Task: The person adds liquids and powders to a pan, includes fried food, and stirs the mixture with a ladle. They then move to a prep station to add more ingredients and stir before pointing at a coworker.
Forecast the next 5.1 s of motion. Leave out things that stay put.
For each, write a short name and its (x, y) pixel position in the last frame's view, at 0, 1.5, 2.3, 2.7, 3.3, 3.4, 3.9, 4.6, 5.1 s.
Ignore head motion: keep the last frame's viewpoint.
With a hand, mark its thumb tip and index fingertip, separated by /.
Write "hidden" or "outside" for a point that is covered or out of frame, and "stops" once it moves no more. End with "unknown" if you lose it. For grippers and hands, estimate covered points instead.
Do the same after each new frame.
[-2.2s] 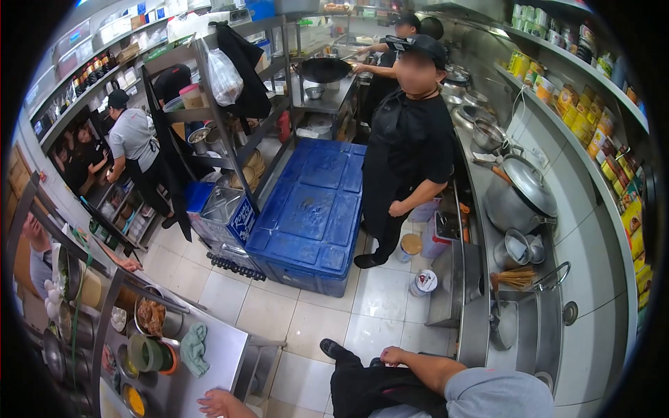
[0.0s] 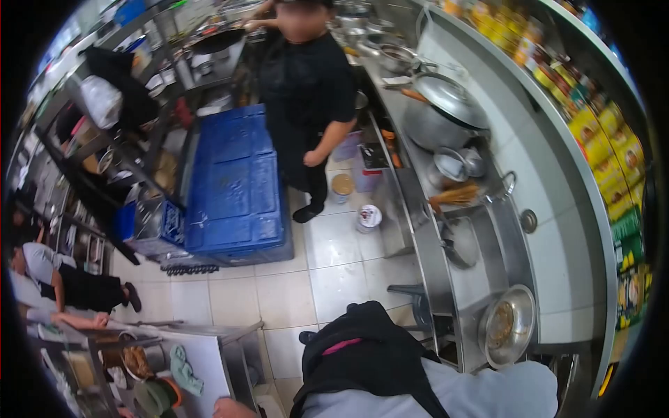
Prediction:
left hand: (229, 407)/(217, 405) (248, 382)/(242, 384) (283, 360)/(286, 358) (253, 345)/(266, 347) (266, 332)/(274, 342) (266, 327)/(272, 337) (276, 339)/(271, 337) (292, 364)/(290, 365) (285, 378)/(283, 375)
right hand: (443, 380)/(443, 386) (291, 178)/(288, 163) (320, 150)/(320, 141) (327, 141)/(320, 130) (314, 141)/(310, 134) (312, 143)/(312, 138) (283, 155)/(283, 147) (342, 211)/(341, 213) (361, 262)/(363, 264)

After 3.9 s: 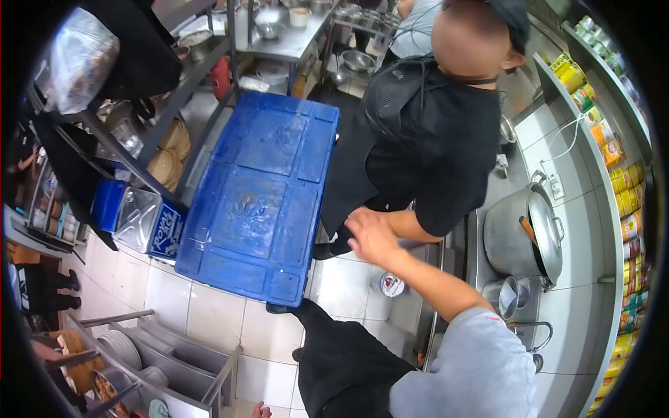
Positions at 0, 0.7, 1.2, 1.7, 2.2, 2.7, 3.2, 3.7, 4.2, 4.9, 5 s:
left hand: (265, 407)/(259, 400) outside outside outside outside outside unknown
right hand: (353, 241)/(357, 228) (382, 303)/(379, 302) (386, 375)/(383, 370) (375, 394)/(373, 388) (368, 415)/(366, 409) outside outside outside outside outside outside/(220, 415)

